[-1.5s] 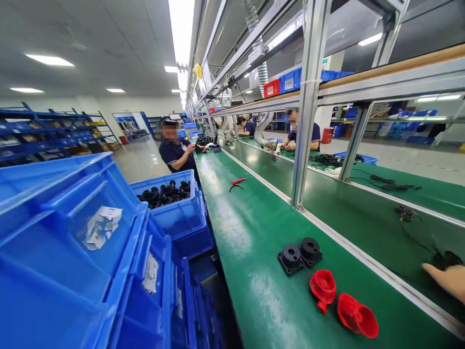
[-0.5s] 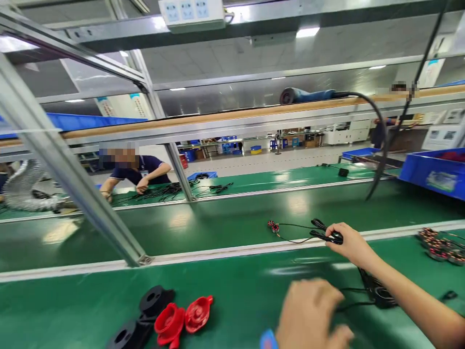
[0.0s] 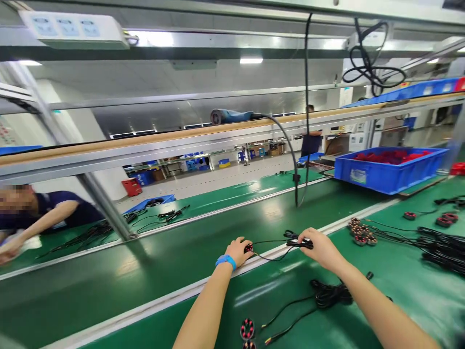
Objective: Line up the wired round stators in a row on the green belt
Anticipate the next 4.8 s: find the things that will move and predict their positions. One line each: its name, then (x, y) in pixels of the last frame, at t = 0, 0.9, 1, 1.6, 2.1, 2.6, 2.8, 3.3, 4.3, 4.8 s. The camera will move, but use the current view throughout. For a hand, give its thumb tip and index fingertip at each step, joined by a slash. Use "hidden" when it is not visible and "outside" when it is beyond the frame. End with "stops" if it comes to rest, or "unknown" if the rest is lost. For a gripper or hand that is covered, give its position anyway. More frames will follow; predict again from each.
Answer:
round stator with black cable: (248, 248) (239, 290) (234, 285) (245, 279) stops
round stator with black cable: (251, 251) (251, 295) (251, 295) (254, 296) (251, 313) (249, 322) (250, 322) (247, 322) (246, 318) (248, 325)
left hand: (251, 255)/(252, 243) (242, 297)/(244, 282) (239, 291)/(240, 278) (250, 301)/(256, 292) (253, 329)/(247, 319) (246, 336)/(246, 316) (239, 321)/(236, 322) (240, 311)/(236, 323) (249, 329)/(245, 322) (254, 340)/(247, 311)
right hand: (305, 249)/(300, 245) (309, 252)/(311, 254) (308, 248)/(310, 250) (316, 266)/(312, 259) (333, 278)/(330, 277) (266, 321)/(256, 300) (257, 330)/(248, 312) (248, 339)/(245, 314) (257, 317)/(249, 307) (254, 307)/(251, 309)

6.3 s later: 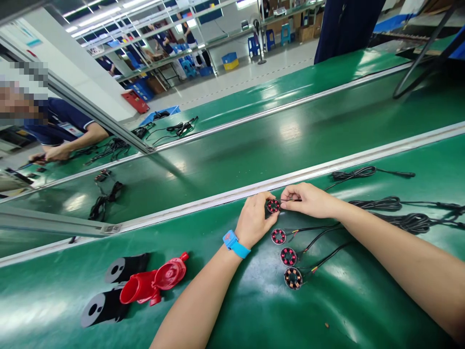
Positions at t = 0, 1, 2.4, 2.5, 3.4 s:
round stator with black cable: (272, 206) (276, 222) stops
left hand: (275, 210)/(274, 199) (282, 234)/(278, 228) (292, 263)/(287, 258) (290, 262)/(285, 258) (291, 254)/(289, 256)
right hand: (281, 206)/(283, 206) (290, 215)/(276, 203) (393, 227)/(386, 212) (405, 231)/(393, 215) (379, 213)/(377, 208)

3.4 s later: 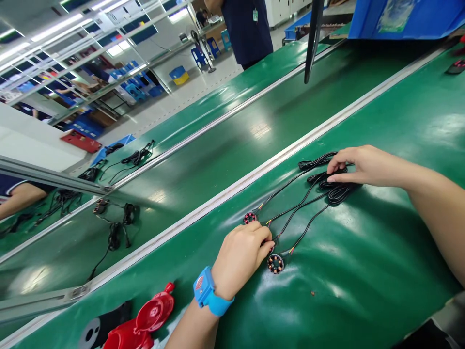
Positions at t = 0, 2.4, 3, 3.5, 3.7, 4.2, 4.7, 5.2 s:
pair of round stators with black cables: (101, 207) hidden hidden (127, 212) (176, 190) (193, 173) hidden outside
right hand: (329, 179)/(330, 175) (327, 163)/(329, 163) (313, 167)/(311, 169) (246, 164)/(241, 174) (251, 165)/(252, 156) (266, 151)/(264, 140) (402, 165)/(378, 148) (405, 201)/(388, 184)

